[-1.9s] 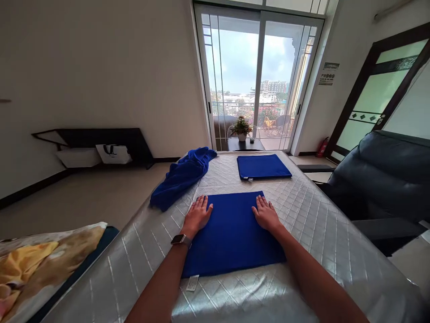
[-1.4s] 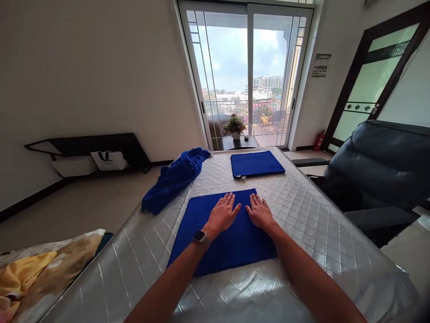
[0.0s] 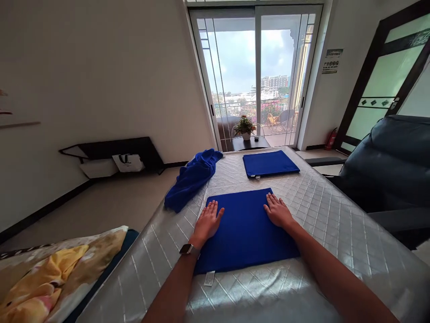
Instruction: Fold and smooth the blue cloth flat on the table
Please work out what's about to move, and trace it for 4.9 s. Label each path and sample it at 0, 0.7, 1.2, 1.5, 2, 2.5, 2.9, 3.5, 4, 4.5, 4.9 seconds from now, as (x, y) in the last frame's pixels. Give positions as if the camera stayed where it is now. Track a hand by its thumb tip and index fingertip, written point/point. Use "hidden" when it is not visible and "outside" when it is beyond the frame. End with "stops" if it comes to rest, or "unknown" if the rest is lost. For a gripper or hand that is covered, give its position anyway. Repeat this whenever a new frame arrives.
left hand: (223, 210)/(219, 201) (224, 210)/(217, 201) (223, 210)/(217, 201) (225, 209)/(217, 199) (280, 212)/(274, 201) (274, 213)/(266, 203) (255, 217)/(248, 205) (227, 221)/(219, 209) (226, 221)/(218, 209) (226, 220)/(218, 209) (224, 215)/(216, 205)
right hand: (265, 205)/(267, 195) (265, 205)/(268, 195) (266, 211)/(268, 200) (266, 210)/(268, 199) (269, 214)/(267, 201) (267, 212)/(267, 200) (266, 211)/(268, 200) (265, 212)/(268, 200) (267, 212)/(268, 201) (267, 220)/(271, 206) (267, 219)/(271, 207)

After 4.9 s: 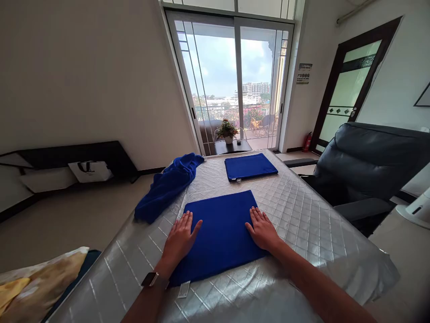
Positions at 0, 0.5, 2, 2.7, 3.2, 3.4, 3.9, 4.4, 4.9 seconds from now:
left hand: (203, 224)/(195, 213) (258, 226)/(253, 213) (202, 244)/(196, 228) (202, 243)/(195, 228) (206, 241)/(203, 223) (240, 247)/(238, 226) (253, 251)/(250, 229) (201, 269)/(194, 245) (198, 269)/(189, 248)
right hand: (246, 222)/(250, 210) (249, 225)/(249, 211) (249, 225)/(251, 211) (250, 238)/(253, 222) (250, 238)/(254, 221) (251, 238)/(253, 222) (252, 240)/(253, 223) stops

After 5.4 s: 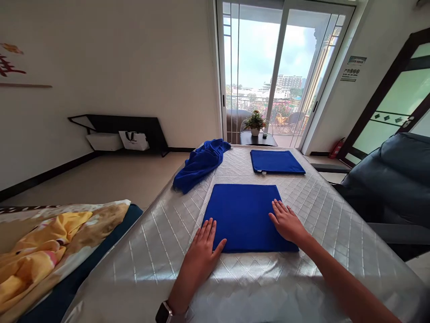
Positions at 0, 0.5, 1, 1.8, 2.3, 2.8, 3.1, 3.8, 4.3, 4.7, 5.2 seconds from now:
left hand: (225, 240)/(216, 220) (222, 242)/(215, 220) (266, 217)/(259, 201) (235, 204)/(227, 193) (228, 202)/(218, 192) (227, 202)/(218, 192) (226, 201)/(217, 191) (252, 195)/(242, 186) (266, 192)/(261, 185) (231, 190)/(225, 183) (230, 189)/(223, 183)
right hand: (270, 215)/(272, 203) (269, 210)/(273, 199) (270, 209)/(273, 199) (270, 210)/(273, 199) (270, 208)/(273, 198) (265, 192)/(269, 185) stops

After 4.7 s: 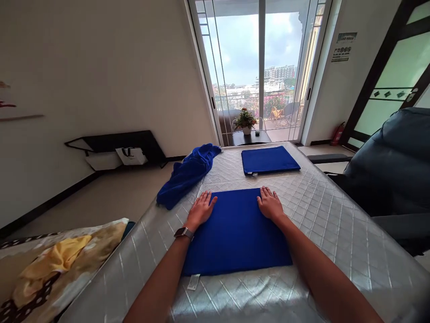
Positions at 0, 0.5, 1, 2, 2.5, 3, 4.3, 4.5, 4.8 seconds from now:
left hand: (218, 200)/(213, 193) (217, 200)/(210, 193) (216, 200)/(210, 193) (214, 198)/(207, 191) (262, 211)/(258, 199) (223, 218)/(219, 206) (213, 221)/(205, 209) (213, 221)/(204, 207) (239, 240)/(234, 218)
right hand: (258, 197)/(261, 188) (258, 198)/(261, 189) (257, 198)/(261, 189) (257, 210)/(263, 198) (260, 211)/(263, 198) (259, 210)/(263, 198) (260, 225)/(265, 210) (260, 224)/(264, 210) unknown

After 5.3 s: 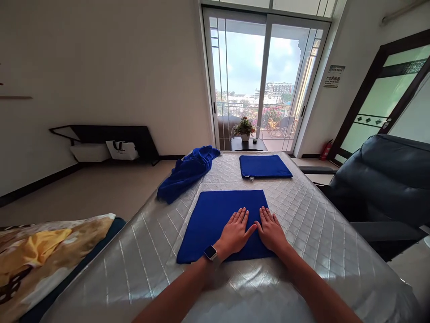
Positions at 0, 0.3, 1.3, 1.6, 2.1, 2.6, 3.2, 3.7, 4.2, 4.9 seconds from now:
left hand: (255, 227)/(250, 212) (221, 231)/(217, 215) (211, 234)/(205, 217) (210, 233)/(204, 217) (256, 239)/(251, 220) (235, 248)/(235, 225) (204, 252)/(203, 231) (205, 252)/(203, 231) (204, 252)/(203, 231) (228, 238)/(227, 219)

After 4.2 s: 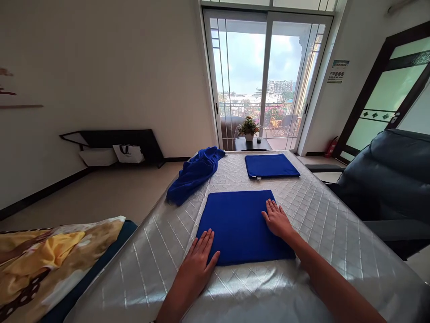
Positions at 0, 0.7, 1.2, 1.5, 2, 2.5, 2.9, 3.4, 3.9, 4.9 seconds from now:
left hand: (217, 252)/(214, 231) (240, 238)/(238, 219) (265, 215)/(258, 204) (235, 213)/(230, 202) (221, 210)/(211, 202) (221, 211)/(210, 202) (220, 211)/(210, 202) (220, 210)/(209, 202) (263, 195)/(258, 189) (222, 200)/(215, 192)
right hand: (263, 211)/(267, 201) (265, 211)/(268, 201) (266, 212)/(268, 201) (265, 211)/(268, 201) (265, 212)/(268, 202) (261, 200)/(264, 192) stops

